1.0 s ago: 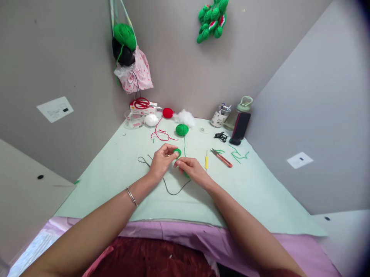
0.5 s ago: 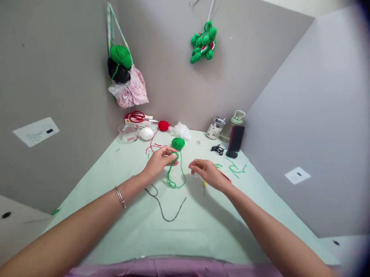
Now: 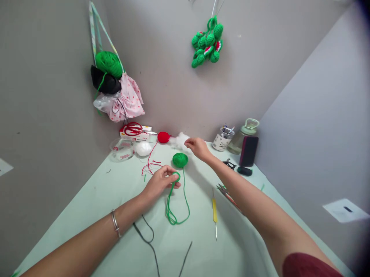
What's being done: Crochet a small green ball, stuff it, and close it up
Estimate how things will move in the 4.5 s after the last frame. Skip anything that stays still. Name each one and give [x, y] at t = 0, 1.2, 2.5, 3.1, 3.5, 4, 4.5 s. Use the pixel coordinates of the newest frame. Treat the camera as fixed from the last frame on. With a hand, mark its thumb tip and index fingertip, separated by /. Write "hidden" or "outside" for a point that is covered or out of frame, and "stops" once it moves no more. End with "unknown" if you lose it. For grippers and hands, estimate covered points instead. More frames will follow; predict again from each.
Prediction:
small green crocheted ball: [176, 177] hidden [188, 204] [185, 206] [183, 208] [178, 221] [178, 219]
tuft of white stuffing: hidden [172, 140] [176, 187] [178, 216] [165, 205] [171, 217] [169, 216]
left hand: [182, 173]/[176, 173] [173, 135]/[173, 135] [173, 185]/[165, 186] [189, 223]/[182, 225] [175, 211]/[170, 197] [182, 223]/[173, 209] [179, 221]/[175, 208]
right hand: [183, 146]/[184, 142] [176, 147]/[174, 143] [193, 207]/[194, 217] [187, 216]/[187, 221] [187, 215]/[188, 223] [178, 225]/[184, 235] [184, 224]/[186, 217]

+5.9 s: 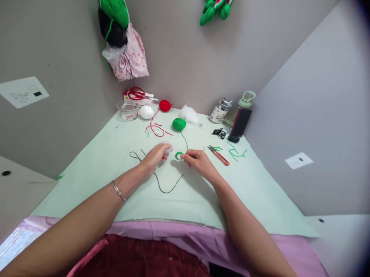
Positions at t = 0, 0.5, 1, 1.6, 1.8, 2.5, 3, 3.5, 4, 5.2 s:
small green crocheted ball: [179, 155] [176, 160] [180, 159] [179, 152] [178, 156] hidden hidden [173, 153] [174, 149] [176, 152]
tuft of white stuffing: [168, 150] [176, 154] [177, 152] [173, 152] [174, 152] [177, 157] [175, 155] [177, 160] [176, 155] [172, 158]
left hand: [172, 145]/[172, 150] [179, 154]/[179, 153] [178, 150]/[179, 149] [180, 152]/[172, 152] [178, 156]/[173, 152] [180, 154]/[177, 151] [177, 154]/[174, 152] [182, 154]/[178, 152] [177, 152]/[176, 148] [176, 154]/[172, 151]
right hand: [179, 155]/[188, 164] [177, 155]/[183, 163] [181, 152]/[188, 160] [180, 155]/[181, 160] stops

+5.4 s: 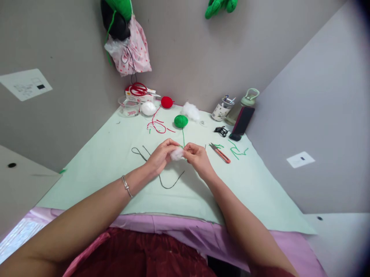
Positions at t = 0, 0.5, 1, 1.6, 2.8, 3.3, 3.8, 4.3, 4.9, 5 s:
right hand: [178, 150]/[185, 155] [183, 150]/[185, 155] [180, 151]/[183, 155] [180, 148]/[184, 161] [181, 154]/[183, 159] [181, 155]/[183, 160] [188, 147]/[192, 154] [181, 153]/[183, 156] stops

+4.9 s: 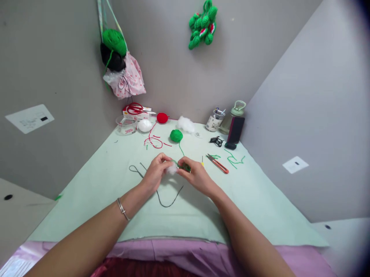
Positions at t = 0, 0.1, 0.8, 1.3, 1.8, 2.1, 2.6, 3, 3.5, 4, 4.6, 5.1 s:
small green crocheted ball: [175, 162] [175, 162] [176, 161] [177, 161] [177, 163] [177, 164] [175, 165] [178, 169] [175, 166] [180, 168] [172, 163] [177, 163]
tuft of white stuffing: [172, 168] [173, 167] [175, 166] [174, 167] [174, 165] [176, 166] [172, 171] [174, 171] [172, 169] [179, 166] [173, 169] [176, 166]
left hand: [175, 163]/[170, 161] [176, 163]/[171, 162] [180, 162]/[173, 163] [180, 162]/[173, 161] [179, 160]/[172, 164] [180, 162]/[172, 163] [176, 166]/[171, 163] [180, 167]/[174, 166] [176, 165]/[171, 164] [181, 163]/[177, 165] [176, 165]/[172, 162] [179, 162]/[176, 161]
right hand: [176, 169]/[181, 167] [175, 167]/[180, 170] [177, 164]/[181, 169] [178, 167]/[178, 171] [175, 161]/[181, 167] [178, 162]/[181, 167] [176, 168]/[176, 173] [183, 161]/[186, 166] [174, 170]/[181, 171] [179, 163]/[187, 169] [174, 164]/[178, 172] [176, 160]/[182, 170]

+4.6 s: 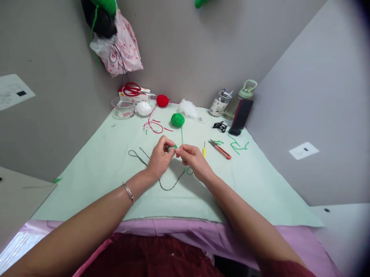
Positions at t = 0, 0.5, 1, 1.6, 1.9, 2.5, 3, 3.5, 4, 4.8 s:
right hand: [175, 148]/[179, 157] [177, 145]/[183, 155] [174, 152]/[178, 158] [178, 149]/[180, 154] [174, 152]/[176, 158] [176, 152]/[180, 146] [175, 147]/[183, 157] [176, 153]/[176, 159] [175, 145]/[179, 156] [174, 153]/[175, 159]

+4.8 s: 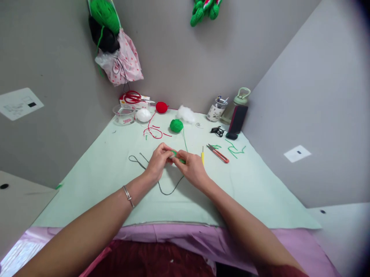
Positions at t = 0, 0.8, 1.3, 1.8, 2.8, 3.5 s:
left hand: [175, 154]/[171, 152] [176, 156]/[171, 153] [180, 153]/[173, 153] [178, 155]/[173, 152] [177, 153]/[177, 152] [179, 152]/[179, 151]
right hand: [174, 158]/[175, 164] [175, 161]/[174, 166] [180, 153]/[182, 159] [175, 154]/[177, 162] [180, 152]/[184, 159] [177, 154]/[179, 160]

